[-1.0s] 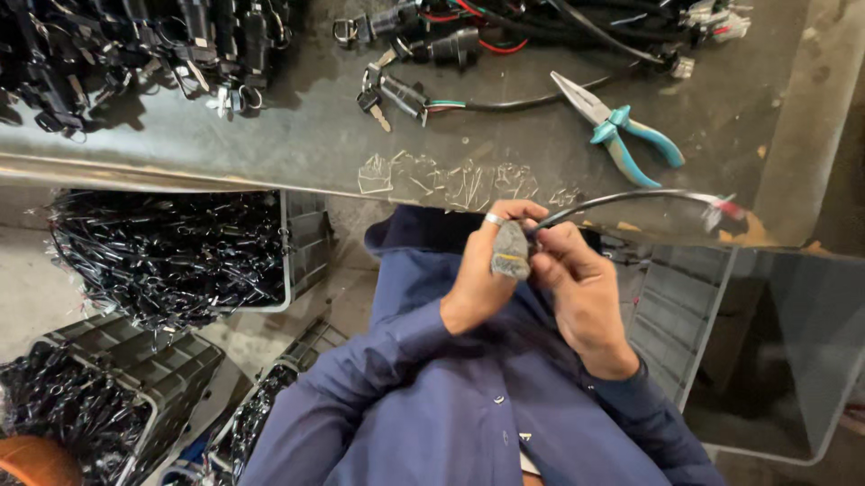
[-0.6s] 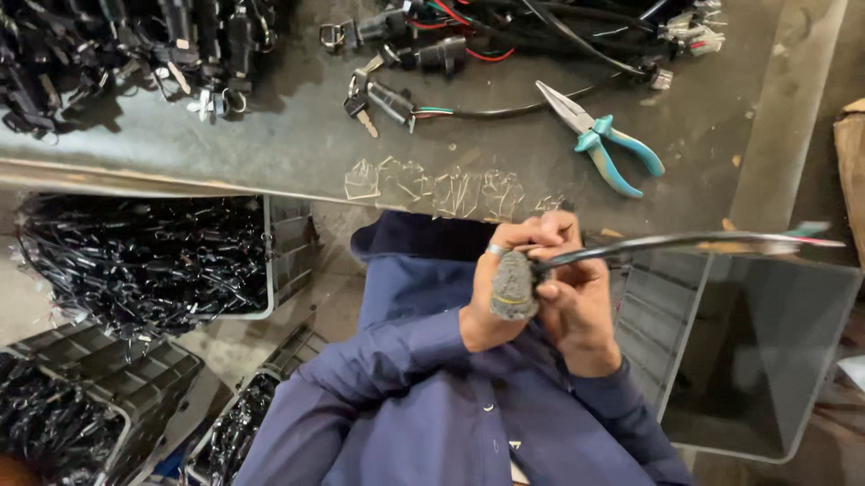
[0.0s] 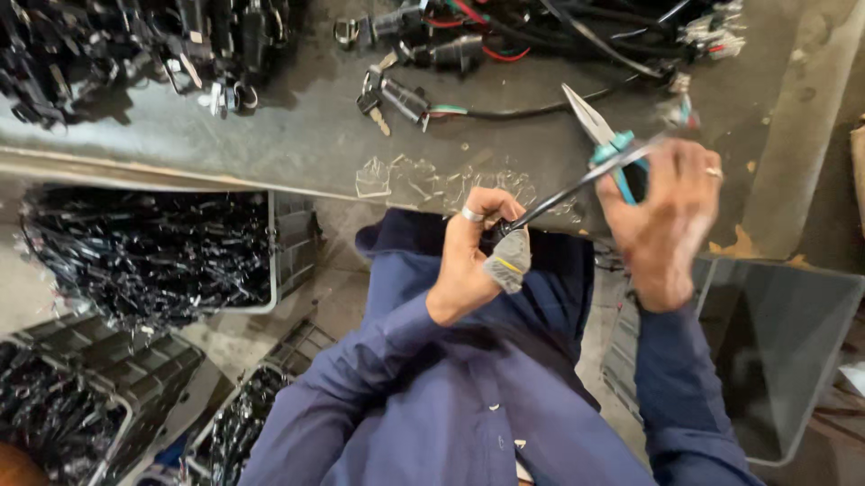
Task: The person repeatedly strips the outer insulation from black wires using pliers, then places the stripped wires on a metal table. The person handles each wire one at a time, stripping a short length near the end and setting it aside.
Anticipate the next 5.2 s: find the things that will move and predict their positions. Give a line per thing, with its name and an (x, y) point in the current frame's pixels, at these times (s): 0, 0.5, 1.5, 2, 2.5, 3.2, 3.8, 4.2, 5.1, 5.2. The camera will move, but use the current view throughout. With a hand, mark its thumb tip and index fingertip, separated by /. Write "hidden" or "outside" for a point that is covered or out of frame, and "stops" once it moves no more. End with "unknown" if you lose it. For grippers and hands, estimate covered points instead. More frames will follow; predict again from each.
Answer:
teal-handled needle-nose pliers: (612, 151) (560, 276) (544, 278) (533, 286) (520, 291) (541, 276) (609, 152) (631, 126) stops
black wire with ignition key switch: (561, 196) (575, 240) (539, 202) (549, 212) (550, 216) (509, 217) hidden hidden hidden hidden
black wire with ignition key switch: (503, 115) (503, 115) (503, 115) (503, 115) (503, 115) (503, 115) (473, 70) (593, 213) (595, 230) (602, 226)
left hand: (527, 237)/(510, 214) (519, 250)/(531, 227) (500, 273)/(495, 253) (479, 267)/(478, 249) (468, 270)/(471, 240) (461, 286)/(458, 230) (403, 131)/(411, 82) (517, 254)/(516, 267) (512, 297)/(521, 274) (514, 289)/(519, 274)
right hand: (608, 178)/(642, 157) (568, 315)/(565, 263) (562, 306)/(549, 265) (538, 299)/(534, 274) (513, 315)/(513, 283) (534, 290)/(534, 271) (613, 200)/(624, 168) (738, 170)/(696, 143) (647, 212)/(602, 210) (592, 235)/(560, 234)

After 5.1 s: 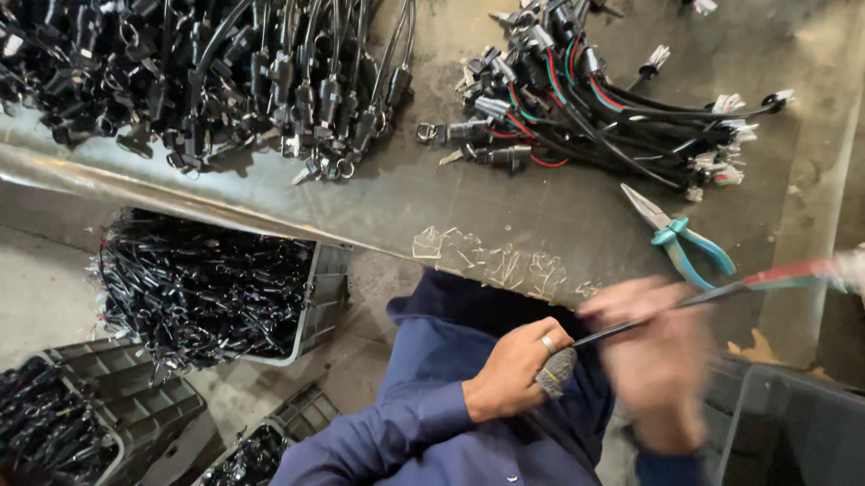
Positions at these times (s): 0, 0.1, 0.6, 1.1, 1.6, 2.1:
black wire with ignition key switch: (642, 320) (646, 317) (654, 345) (656, 359) (674, 361) (654, 361)
left hand: (559, 372)/(570, 351) (563, 364)/(569, 351) (577, 350)/(581, 309) (564, 359)/(593, 322) (577, 363)/(589, 329) (557, 387)/(592, 347)
right hand: (703, 312)/(662, 304) (648, 324)/(618, 319) (629, 350)/(628, 334) (588, 350)/(594, 338) (593, 358)/(598, 345) (591, 369)/(607, 323)

